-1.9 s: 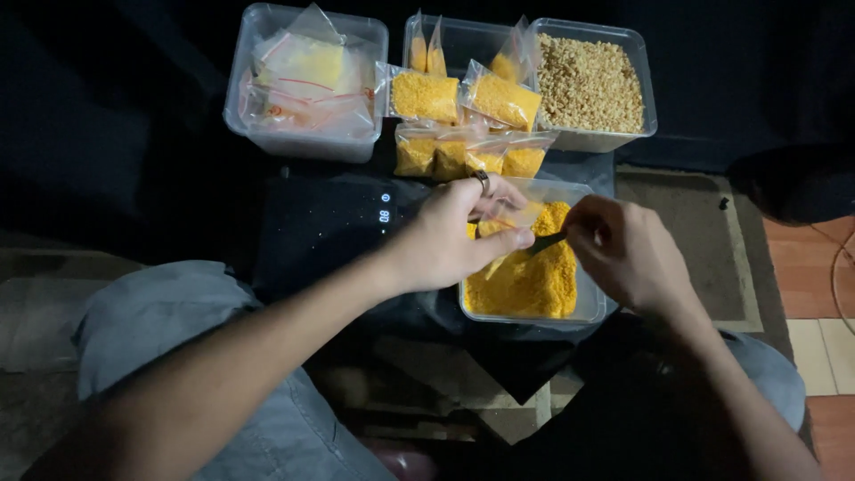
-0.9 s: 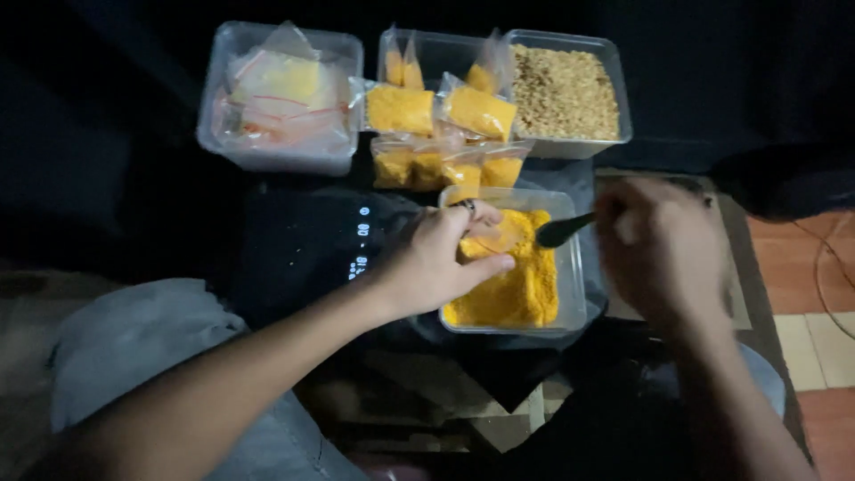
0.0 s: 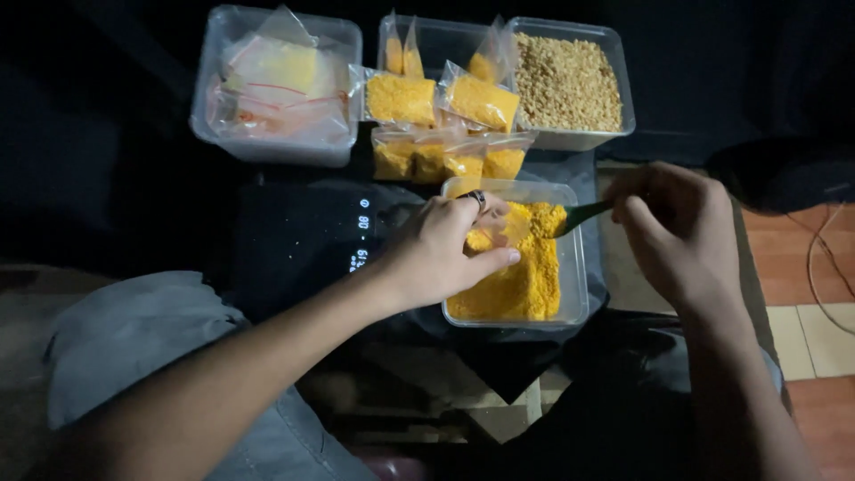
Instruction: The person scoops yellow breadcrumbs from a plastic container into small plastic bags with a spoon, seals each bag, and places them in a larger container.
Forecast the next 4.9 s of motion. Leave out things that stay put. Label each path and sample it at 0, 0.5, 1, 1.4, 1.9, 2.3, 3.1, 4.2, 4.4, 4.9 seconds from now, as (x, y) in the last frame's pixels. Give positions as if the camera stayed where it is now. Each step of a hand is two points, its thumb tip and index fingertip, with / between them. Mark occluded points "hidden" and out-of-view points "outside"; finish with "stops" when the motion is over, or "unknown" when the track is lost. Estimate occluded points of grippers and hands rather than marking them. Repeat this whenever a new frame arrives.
dark green plastic spoon: (583, 214) (574, 198) (534, 231) (540, 242) (583, 211) (576, 211) (525, 256) stops
small zip bag of yellow breadcrumbs: (497, 235) (496, 232) (497, 239) (489, 228) (497, 232) (504, 232) (503, 210) (510, 222) (516, 224) (517, 228)
left hand: (518, 257)/(507, 214) (522, 261)/(511, 215) (524, 228)/(519, 203) (509, 236)/(506, 191) (516, 260)/(509, 215) (517, 262)/(514, 211) (528, 216)/(511, 181) (474, 238)/(537, 182) (462, 245)/(539, 204) (467, 244)/(502, 230)
right hand: (622, 201)/(601, 202) (624, 187)/(612, 185) (555, 227)/(552, 226) (547, 233)/(550, 236) (623, 196)/(605, 192) (614, 196)/(599, 191) (480, 259)/(518, 179) (520, 248)/(521, 229) (524, 250)/(524, 232) (531, 253)/(527, 233)

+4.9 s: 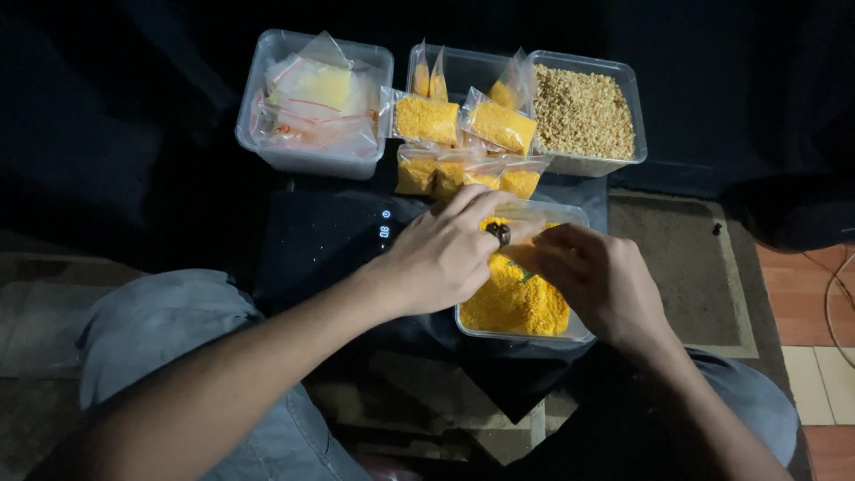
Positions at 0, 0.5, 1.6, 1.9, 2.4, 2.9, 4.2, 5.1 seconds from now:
small zip bag of yellow breadcrumbs: (524, 240) (535, 248) (530, 241) (535, 239) (521, 254) (462, 82) (438, 81) (446, 87)
small zip bag of yellow breadcrumbs: (508, 87) (508, 87) (508, 87) (508, 87) (508, 87) (508, 87) hidden (524, 257)
left hand: (477, 252)/(510, 242) (518, 292)/(475, 267) (531, 286)/(500, 275) (517, 283)/(482, 287) (528, 231)/(515, 230) (426, 35)/(411, 66) (517, 82)/(514, 69) (531, 208)/(512, 206)
right hand: (536, 264)/(533, 246) (556, 239)/(548, 228) (571, 223)/(561, 222) (581, 222)/(566, 215) (547, 237)/(534, 231) (571, 209)/(564, 217) (554, 221)/(546, 213) (529, 233)/(509, 215)

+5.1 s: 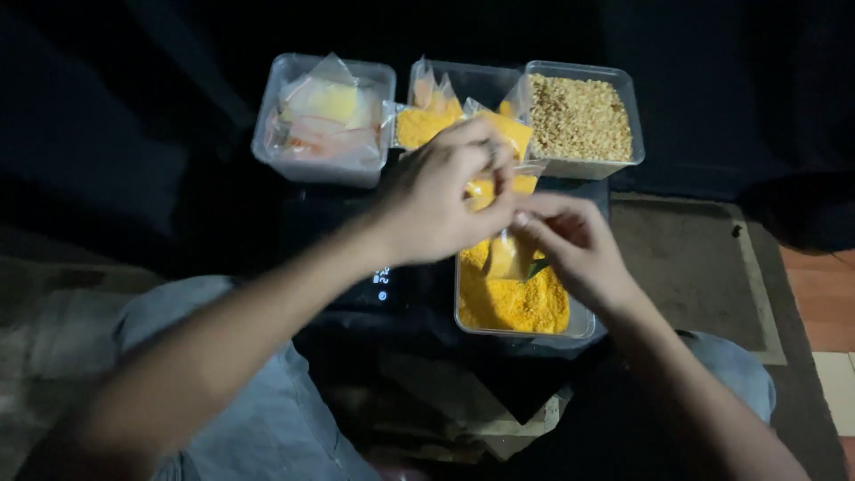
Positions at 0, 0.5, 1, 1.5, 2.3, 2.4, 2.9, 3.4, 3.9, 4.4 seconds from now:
dark green plastic spoon: (537, 265) hidden hidden hidden (533, 252) (535, 254) (517, 257) (530, 232) (517, 251) (559, 223)
small zip bag of yellow breadcrumbs: (508, 244) (513, 233) (505, 239) (500, 246) (469, 210) (473, 212) (466, 217) (461, 218) (464, 221) (486, 246)
left hand: (513, 198)/(494, 197) (506, 278)/(522, 206) (497, 274)/(489, 230) (519, 290)/(487, 257) (502, 225)/(499, 207) (499, 230)/(496, 206) (495, 224)/(490, 218) (491, 221)/(494, 211) (501, 240)/(485, 225) (512, 265)/(491, 243)
right hand: (515, 223)/(497, 207) (493, 229)/(534, 236) (503, 236)/(528, 213) (501, 242)/(520, 220) (550, 253)/(548, 237) (552, 255)/(552, 245) (538, 259)/(534, 255) (552, 230)/(551, 227) (528, 249)/(541, 250) (584, 222)/(573, 224)

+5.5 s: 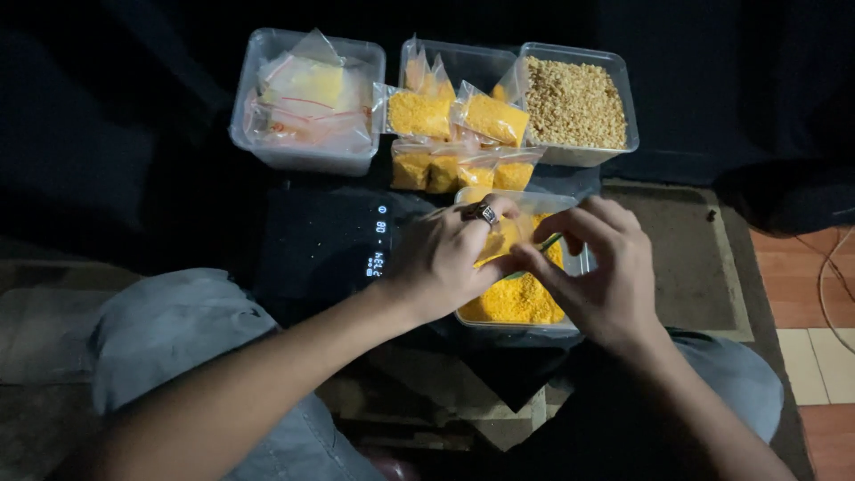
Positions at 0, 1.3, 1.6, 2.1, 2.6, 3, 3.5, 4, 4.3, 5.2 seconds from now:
dark green plastic spoon: (548, 243) (548, 243) (548, 243) (531, 256) (528, 232) (504, 245) (530, 257) (530, 257) (517, 257) (575, 221)
small zip bag of yellow breadcrumbs: (500, 240) (524, 233) (520, 236) (478, 224) (473, 214) (472, 209) (500, 232) (488, 225) (472, 207) (464, 227)
left hand: (526, 265)/(511, 220) (536, 265)/(517, 211) (529, 267)/(515, 219) (514, 240)/(495, 200) (504, 225)/(488, 193) (507, 203)/(486, 187) (541, 254)/(516, 223) (530, 240)/(515, 206) (518, 211)/(502, 191) (491, 214)/(494, 205)
right hand: (515, 253)/(537, 242) (549, 209)/(543, 216) (562, 199)/(558, 216) (554, 250)/(552, 249) (552, 236)/(556, 234) (519, 248)/(518, 244) (547, 225)/(535, 213) (546, 234)/(544, 221) (536, 265)/(538, 256) (589, 220)/(586, 209)

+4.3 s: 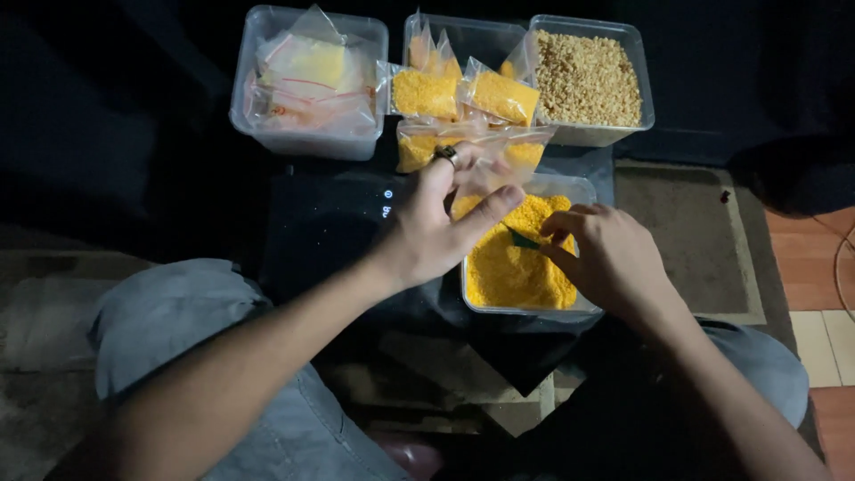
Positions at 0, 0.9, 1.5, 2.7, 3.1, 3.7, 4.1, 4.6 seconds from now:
dark green plastic spoon: (529, 242) (591, 203) (548, 215) (516, 247) (563, 211) (580, 191) (572, 203) (547, 223)
small zip bag of yellow breadcrumbs: (484, 191) (475, 211) (456, 203) (465, 191) (485, 202) (511, 243) (509, 239) (503, 225)
left hand: (532, 194)/(515, 173) (504, 198)/(506, 188) (489, 185)/(474, 183) (486, 149)/(496, 141) (505, 163)/(506, 162) (551, 248)/(537, 233) (542, 234)/(532, 215) (536, 206)/(520, 197)
right hand: (548, 250)/(550, 241) (603, 203)/(600, 191) (570, 208)/(560, 204) (521, 224)/(516, 241) (602, 172)/(571, 192) (647, 155)/(603, 172) (606, 176)/(581, 184) (545, 200)/(538, 232)

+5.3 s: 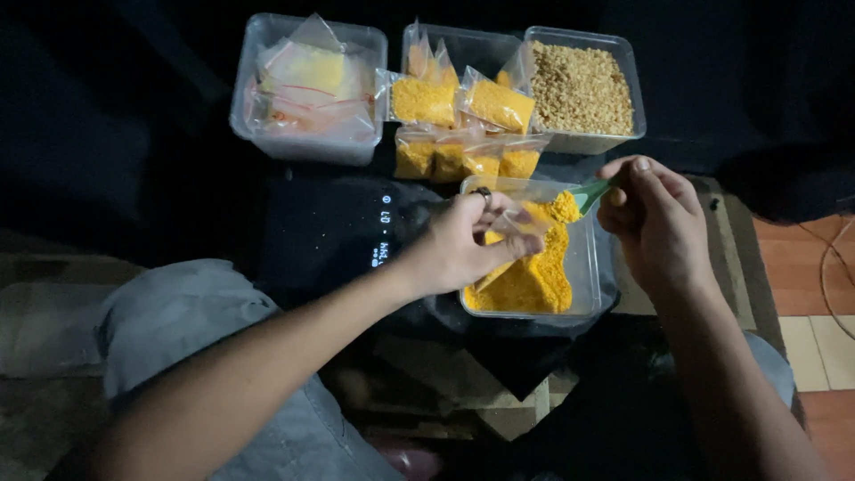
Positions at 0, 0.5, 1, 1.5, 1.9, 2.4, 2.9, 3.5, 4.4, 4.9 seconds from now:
dark green plastic spoon: (592, 192) (575, 200) (584, 196) (573, 202) (591, 184) (500, 251) (583, 199) (588, 190) (552, 222) (586, 201)
small zip bag of yellow breadcrumbs: (508, 246) (516, 246) (517, 248) (517, 252) (506, 238) (493, 210) (493, 223) (504, 238) (497, 228) (512, 246)
left hand: (538, 248)/(535, 221) (552, 257)/(537, 230) (547, 261)/(537, 229) (551, 263)/(536, 239) (534, 247)/(524, 220) (532, 192)/(520, 173) (531, 220)/(517, 195) (540, 252)/(527, 222) (525, 219)/(514, 199) (546, 263)/(525, 212)
right hand: (635, 158)/(599, 174) (618, 165)/(586, 175) (626, 163)/(594, 169) (623, 171)/(584, 183) (649, 156)/(612, 170) (513, 230)/(491, 251) (623, 168)/(589, 180) (651, 171)/(606, 178) (583, 184)/(559, 206) (638, 171)/(599, 184)

